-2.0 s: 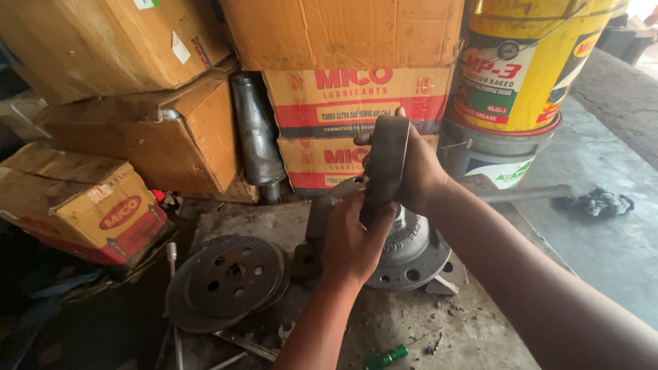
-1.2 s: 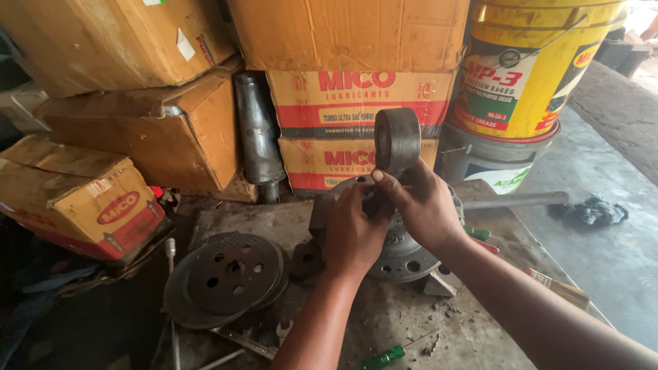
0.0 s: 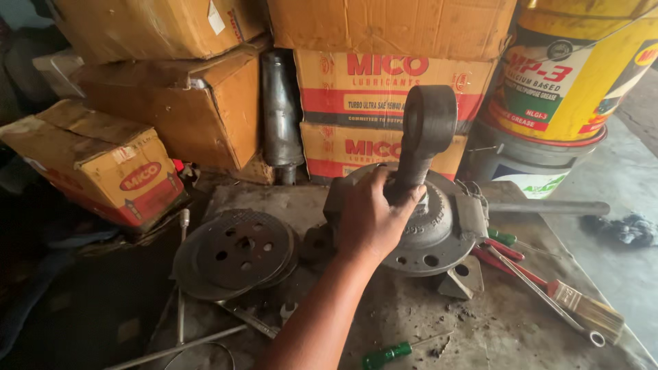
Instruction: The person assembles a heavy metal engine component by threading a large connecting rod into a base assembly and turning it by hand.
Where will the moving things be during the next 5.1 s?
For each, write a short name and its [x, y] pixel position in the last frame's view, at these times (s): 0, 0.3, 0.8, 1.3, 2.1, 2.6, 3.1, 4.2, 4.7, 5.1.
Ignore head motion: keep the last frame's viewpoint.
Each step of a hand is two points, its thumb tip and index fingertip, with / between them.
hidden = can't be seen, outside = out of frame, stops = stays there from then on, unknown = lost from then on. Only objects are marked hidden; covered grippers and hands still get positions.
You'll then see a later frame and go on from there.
left hand: [424, 188]/[402, 177] [425, 186]/[402, 172] [431, 189]/[406, 177] [424, 180]/[404, 167] [419, 181]/[400, 159] [413, 188]/[407, 174] [422, 189]/[413, 166] [420, 198]/[406, 184] [423, 192]/[402, 170] [423, 193]/[412, 166]
right hand: [558, 158]/[564, 139] [571, 162]/[574, 142] [581, 162]/[576, 146] [522, 144]/[514, 139] [406, 174]/[410, 172] [403, 165]/[418, 146] [411, 180]/[410, 137] [398, 183]/[420, 156] [403, 184]/[414, 166] [413, 179]/[411, 150]

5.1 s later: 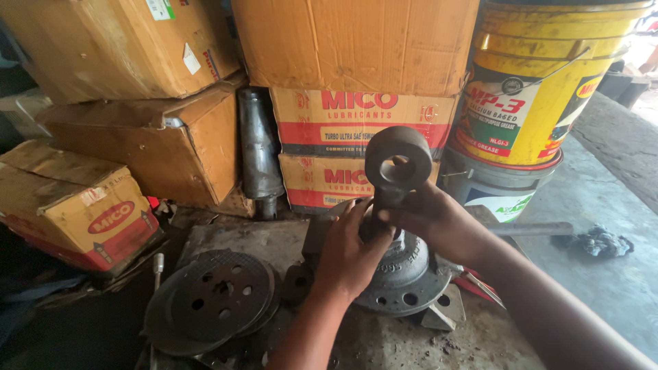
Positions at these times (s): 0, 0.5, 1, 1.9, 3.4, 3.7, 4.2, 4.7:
left hand: [392, 227]/[382, 200] [394, 230]/[366, 219] [350, 210]/[336, 198] [356, 286]/[365, 279] [366, 271]/[348, 247] [368, 258]/[348, 237] [373, 253]/[356, 233] [368, 270]/[353, 244]
right hand: [383, 215]/[380, 185] [373, 220]/[402, 176] [376, 209]/[392, 185] [373, 210]/[387, 187] [378, 218]/[392, 195] [375, 216]/[376, 183] [374, 219]/[377, 203] [370, 217]/[389, 206]

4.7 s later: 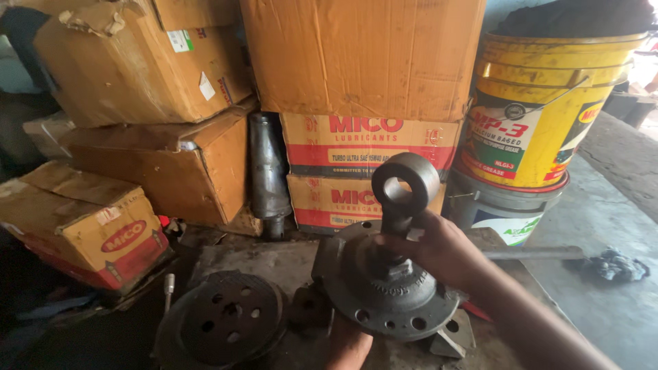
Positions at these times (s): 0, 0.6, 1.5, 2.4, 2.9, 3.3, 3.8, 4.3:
left hand: [381, 296]/[366, 269] [348, 323]/[331, 310] [400, 260]/[386, 245] [401, 248]/[387, 230] [405, 252]/[391, 224] [402, 249]/[392, 230] [407, 250]/[384, 218] [407, 249]/[376, 243]
right hand: [382, 243]/[401, 231] [396, 249]/[394, 217] [392, 233]/[394, 213] [379, 243]/[397, 214] [388, 243]/[397, 225] [377, 241]/[403, 216] [395, 238]/[391, 207] [378, 242]/[400, 219]

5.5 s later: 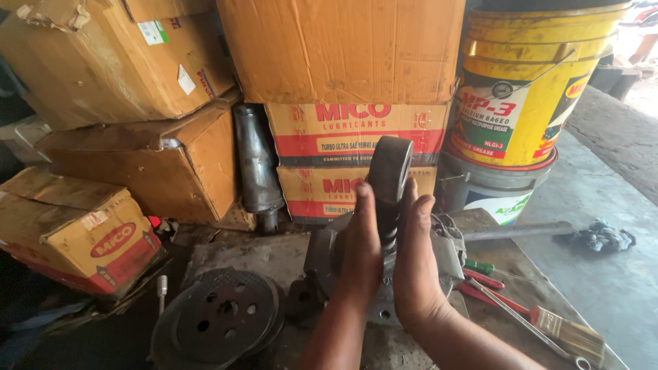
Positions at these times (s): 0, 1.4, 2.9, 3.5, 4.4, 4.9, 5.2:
left hand: [358, 188]/[378, 186] [346, 189]/[367, 180] [357, 192]/[383, 198] [349, 186]/[367, 191] [357, 188]/[369, 191] [362, 201]/[384, 219] [356, 204]/[374, 215]
right hand: [417, 237]/[406, 195] [403, 233]/[402, 205] [381, 223]/[393, 194] [406, 200]/[395, 192] [391, 207]/[385, 191] [394, 224]/[399, 200] [420, 198]/[396, 190]

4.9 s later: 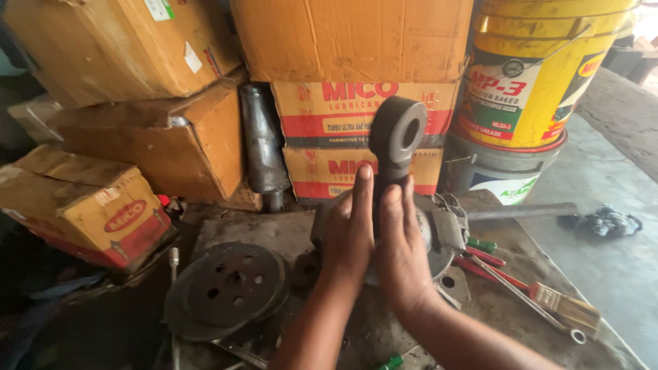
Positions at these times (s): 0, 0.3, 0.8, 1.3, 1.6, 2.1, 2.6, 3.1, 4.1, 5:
dark metal connecting rod with ring end: [393, 166] [396, 163] [393, 158] [397, 142] [397, 152] [399, 148] [391, 148] [394, 150] [388, 158] [394, 156]
left hand: [363, 172]/[385, 192] [357, 175]/[375, 188] [354, 165]/[383, 169] [368, 166]/[377, 168] [365, 171]/[384, 169] [369, 159]/[378, 159] [366, 157]/[389, 150] [362, 159]/[374, 155] [357, 164]/[387, 179] [359, 167]/[380, 193]
right hand: [394, 195]/[400, 173] [420, 170]/[398, 164] [390, 190]/[409, 165] [411, 163]/[399, 142] [376, 195]/[410, 159] [422, 141]/[397, 143] [384, 192]/[398, 156] [397, 174]/[412, 154] [379, 205]/[396, 175] [411, 169]/[401, 154]

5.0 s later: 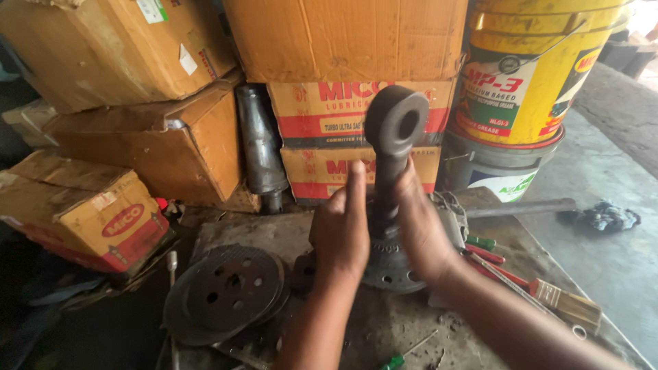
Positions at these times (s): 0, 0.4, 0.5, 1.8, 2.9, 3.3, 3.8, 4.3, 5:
left hand: [356, 170]/[378, 196] [372, 184]/[371, 161] [361, 177]/[367, 170] [367, 172]/[377, 177] [374, 172]/[392, 169] [379, 172]/[371, 183] [382, 176]/[382, 183] [401, 186]/[387, 155] [363, 164]/[388, 162]
right hand: [409, 171]/[398, 156] [370, 224]/[396, 184] [369, 223]/[396, 182] [383, 197]/[405, 169] [383, 187]/[401, 154] [391, 172]/[405, 149] [382, 182]/[387, 149] [370, 212]/[399, 164] [390, 192]/[412, 158]

